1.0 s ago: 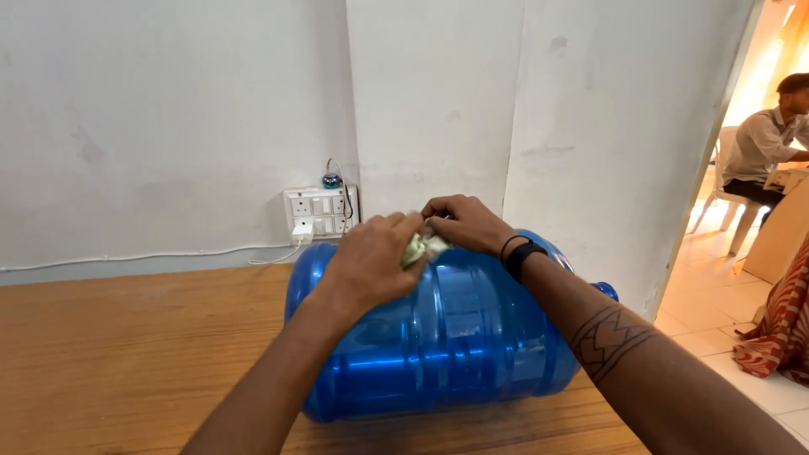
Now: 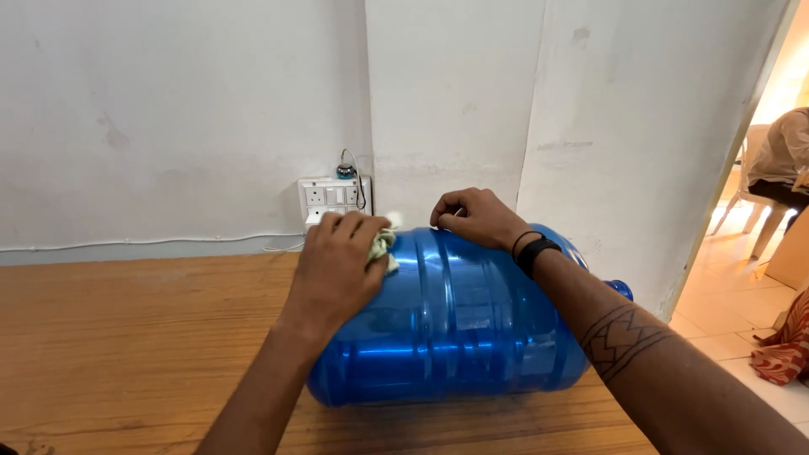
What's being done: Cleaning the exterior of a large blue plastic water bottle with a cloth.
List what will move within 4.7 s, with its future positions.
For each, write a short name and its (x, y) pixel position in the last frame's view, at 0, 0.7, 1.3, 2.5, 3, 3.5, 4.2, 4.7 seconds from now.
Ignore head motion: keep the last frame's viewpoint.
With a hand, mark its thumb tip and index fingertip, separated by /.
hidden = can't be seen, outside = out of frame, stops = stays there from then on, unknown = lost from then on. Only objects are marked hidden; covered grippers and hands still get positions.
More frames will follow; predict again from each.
pale green and white cloth: (383, 244) (436, 338) (426, 196) (508, 229) (497, 220) (522, 241) (461, 227) (455, 218)
left hand: (398, 274)/(402, 235) (423, 366)/(439, 331) (446, 214)/(418, 187) (412, 225)/(400, 233) stops
right hand: (442, 218)/(436, 223) (445, 221)/(436, 224) (442, 231)/(424, 175) (509, 231)/(494, 217) (489, 220)/(484, 216) (520, 246)/(507, 233) (461, 231)/(457, 227) (452, 222)/(449, 215)

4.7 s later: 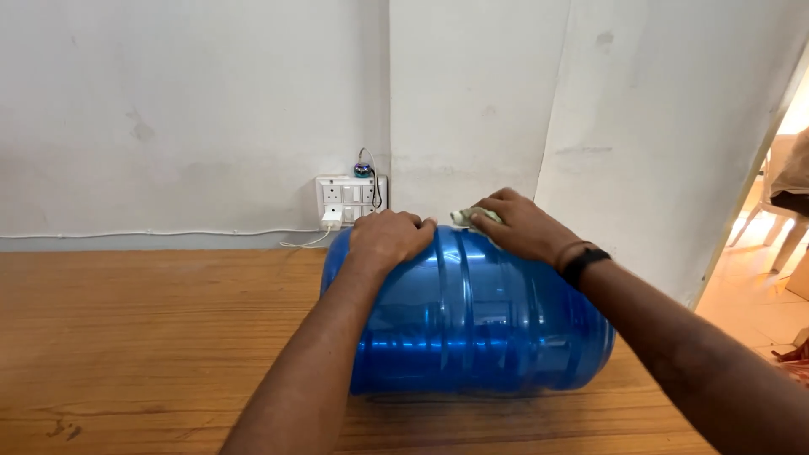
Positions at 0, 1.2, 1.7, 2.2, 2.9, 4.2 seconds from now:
pale green and white cloth: (474, 217) (460, 212) (459, 213) (429, 197) (431, 233) (418, 234)
left hand: (431, 221)/(417, 229) (430, 218)/(416, 228) (458, 231)/(439, 201) (440, 220)/(419, 209) (426, 236)/(428, 221) (424, 261)/(435, 234)
right hand: (472, 221)/(468, 215) (468, 222)/(453, 197) (472, 226)/(450, 200) (458, 223)/(453, 191) (464, 223)/(462, 224) (460, 222)/(464, 222)

